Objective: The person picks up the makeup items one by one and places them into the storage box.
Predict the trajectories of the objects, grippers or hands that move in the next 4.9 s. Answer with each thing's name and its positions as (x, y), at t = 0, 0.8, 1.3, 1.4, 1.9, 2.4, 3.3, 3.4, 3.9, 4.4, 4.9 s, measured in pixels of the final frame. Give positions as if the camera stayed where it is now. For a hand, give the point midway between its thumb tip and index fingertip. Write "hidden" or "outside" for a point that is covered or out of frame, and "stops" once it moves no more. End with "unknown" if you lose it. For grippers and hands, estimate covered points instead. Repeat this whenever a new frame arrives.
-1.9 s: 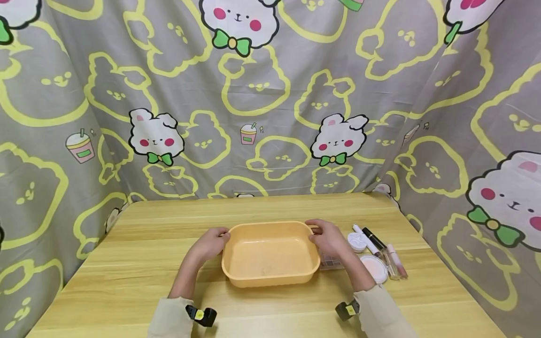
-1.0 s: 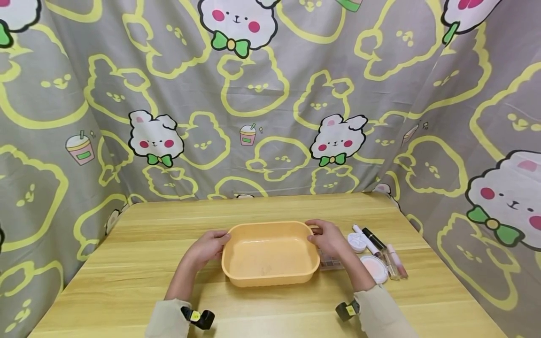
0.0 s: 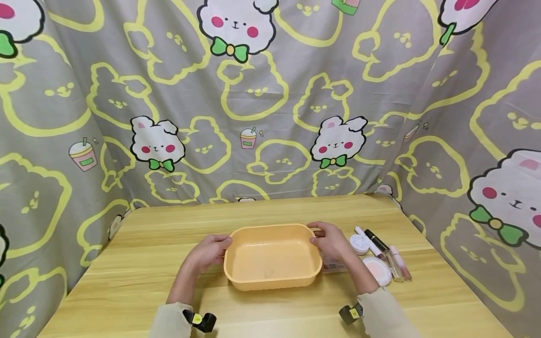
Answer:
right hand: (311, 234) (310, 234) (313, 229) (315, 227) (329, 221) (338, 224) (337, 235) (337, 235) (334, 234) (334, 233) (332, 241)

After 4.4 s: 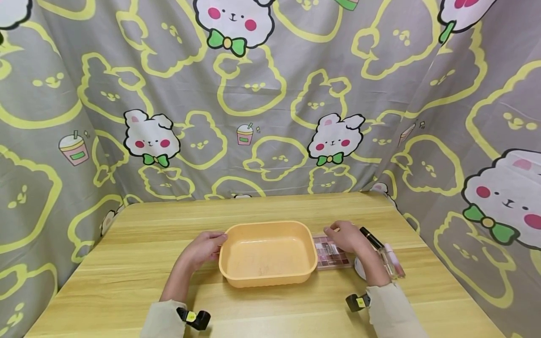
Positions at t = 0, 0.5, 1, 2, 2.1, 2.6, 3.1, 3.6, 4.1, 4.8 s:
right hand: (330, 231) (328, 239) (327, 245) (326, 249) (327, 249) (327, 248) (326, 247) (327, 247) (328, 240) (336, 234)

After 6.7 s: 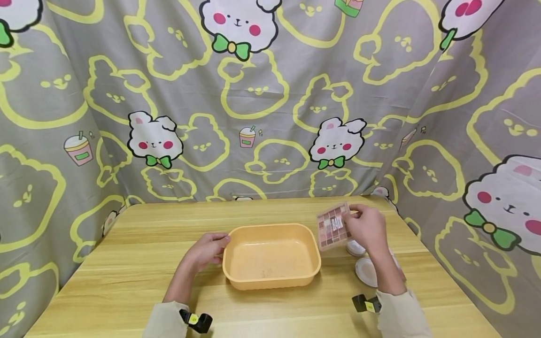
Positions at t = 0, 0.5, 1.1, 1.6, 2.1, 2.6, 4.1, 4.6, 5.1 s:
pink eyeshadow palette: (334, 227) (325, 227) (306, 234) (293, 245) (285, 249) (279, 252) (270, 253) (262, 254) (256, 255)
right hand: (348, 212) (339, 211) (317, 218) (303, 228) (293, 235) (288, 237) (281, 245) (274, 245) (269, 247)

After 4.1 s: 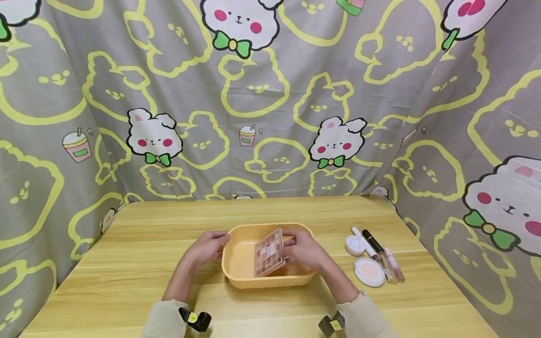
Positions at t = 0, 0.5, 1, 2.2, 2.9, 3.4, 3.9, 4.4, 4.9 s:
pink eyeshadow palette: (270, 253) (262, 253) (255, 254) (251, 257) stops
right hand: (280, 244) (274, 245) (268, 246) (267, 253) (266, 256) stops

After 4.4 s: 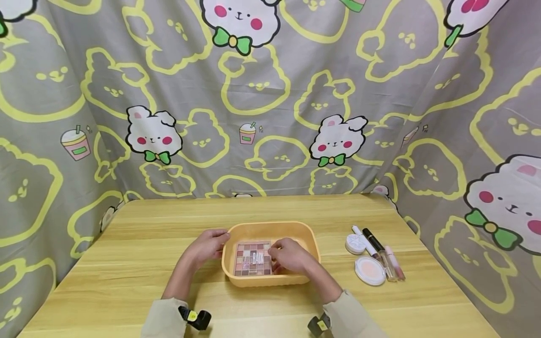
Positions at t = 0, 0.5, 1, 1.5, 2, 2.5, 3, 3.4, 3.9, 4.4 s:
right hand: (268, 256) (267, 256) (273, 249) (283, 238) (294, 228) (310, 221) (319, 218) (327, 217) (335, 217) (347, 221)

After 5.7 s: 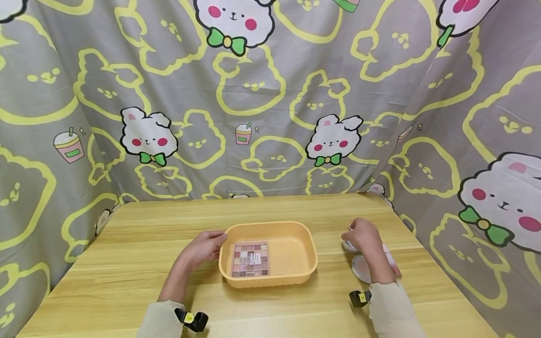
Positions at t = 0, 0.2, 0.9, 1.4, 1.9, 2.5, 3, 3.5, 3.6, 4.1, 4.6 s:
small round white cosmetic jar: (349, 245) (349, 245) (349, 242) (349, 242) (347, 241) (345, 240) (343, 240) (343, 240) (343, 240) (343, 239) (342, 235)

